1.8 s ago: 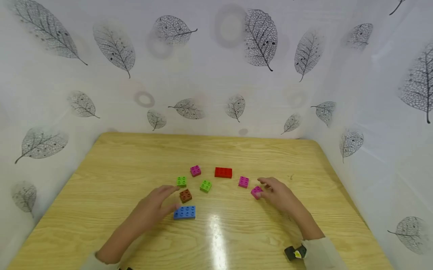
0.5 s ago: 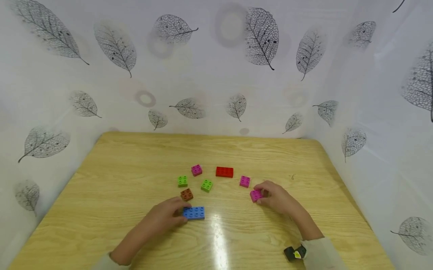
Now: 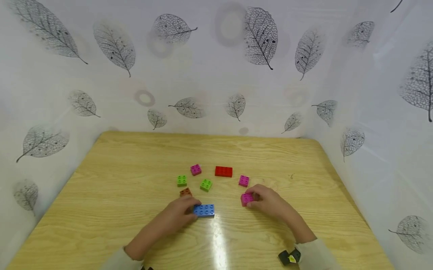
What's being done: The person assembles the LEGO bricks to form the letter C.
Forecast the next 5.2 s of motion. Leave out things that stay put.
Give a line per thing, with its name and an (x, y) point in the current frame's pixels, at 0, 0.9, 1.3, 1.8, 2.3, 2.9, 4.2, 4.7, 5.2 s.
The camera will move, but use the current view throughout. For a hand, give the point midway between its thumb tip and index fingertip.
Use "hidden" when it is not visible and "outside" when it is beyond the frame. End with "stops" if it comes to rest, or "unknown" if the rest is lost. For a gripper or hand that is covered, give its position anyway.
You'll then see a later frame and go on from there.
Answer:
blue rectangular LEGO brick: (204, 211) (213, 206) (216, 205) stops
pink square LEGO brick: (247, 199) (232, 201) (229, 202) stops
brown square LEGO brick: (185, 193) (185, 193) (185, 193) (185, 193) (185, 193) (185, 193) (186, 194) (186, 194) (195, 197)
left hand: (199, 211) (209, 206) (212, 205) (213, 205) (213, 205) (213, 205) (186, 194) (186, 194) (195, 197)
right hand: (246, 200) (230, 202) (226, 204) stops

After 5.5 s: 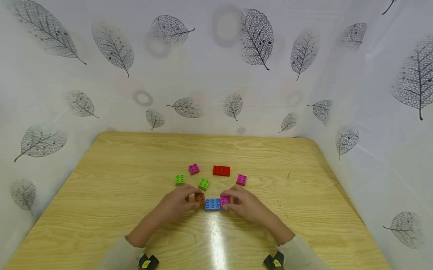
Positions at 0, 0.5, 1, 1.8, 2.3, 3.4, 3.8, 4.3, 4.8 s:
left hand: (200, 200) (205, 202) (207, 202) (206, 202) (206, 204) (206, 199) (204, 187) stops

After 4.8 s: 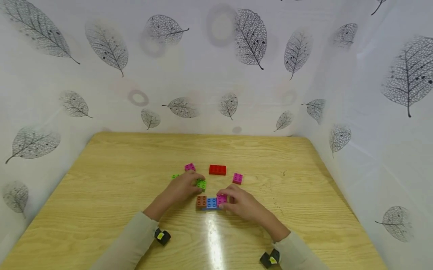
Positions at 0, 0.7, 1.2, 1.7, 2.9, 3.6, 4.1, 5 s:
lime green square LEGO brick: (201, 184) (201, 184) (200, 186) (200, 194) (201, 198) stops
left hand: (203, 186) (203, 185) (202, 187) (202, 196) (204, 201) (204, 200) (194, 184) (179, 178)

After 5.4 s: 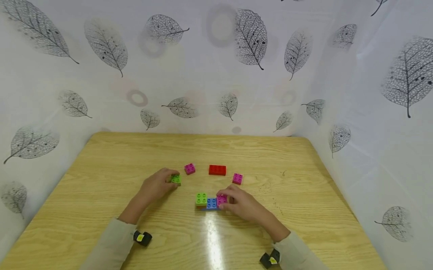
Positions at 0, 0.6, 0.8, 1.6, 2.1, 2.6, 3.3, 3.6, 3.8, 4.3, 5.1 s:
lime green square LEGO brick: (175, 180) (186, 181) (189, 182) (201, 193) (201, 195) (201, 195) (202, 200) stops
left hand: (177, 179) (188, 181) (192, 183) (202, 195) (203, 198) (204, 198) (199, 187) (191, 177) (188, 171) (187, 166) (191, 170)

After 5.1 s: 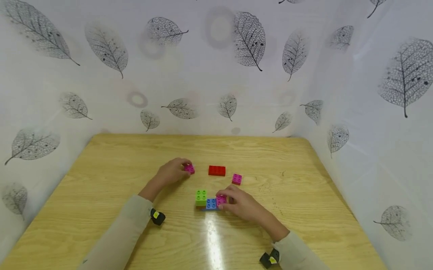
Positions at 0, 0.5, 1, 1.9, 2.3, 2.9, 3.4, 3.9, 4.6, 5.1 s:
pink square LEGO brick: (189, 169) (190, 172) (195, 174) (199, 191) (200, 192) stops
left hand: (190, 170) (191, 173) (196, 176) (202, 193) (202, 194) (202, 196) (203, 193) (197, 191) (200, 194) (199, 195)
right hand: (217, 202) (217, 202) (217, 202) (217, 202) (217, 202) (217, 202) (217, 198) (205, 189) (202, 194) (202, 196)

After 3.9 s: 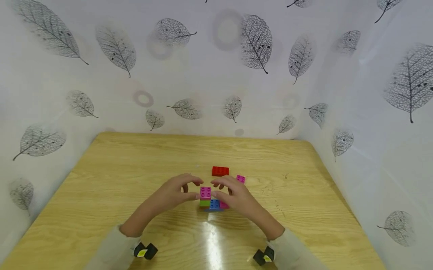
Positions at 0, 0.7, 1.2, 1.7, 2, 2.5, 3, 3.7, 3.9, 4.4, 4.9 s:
right hand: (210, 189) (207, 194) (207, 196) (207, 196) (208, 196) (209, 194) (227, 175) (222, 171) (220, 173) (220, 174) (223, 172)

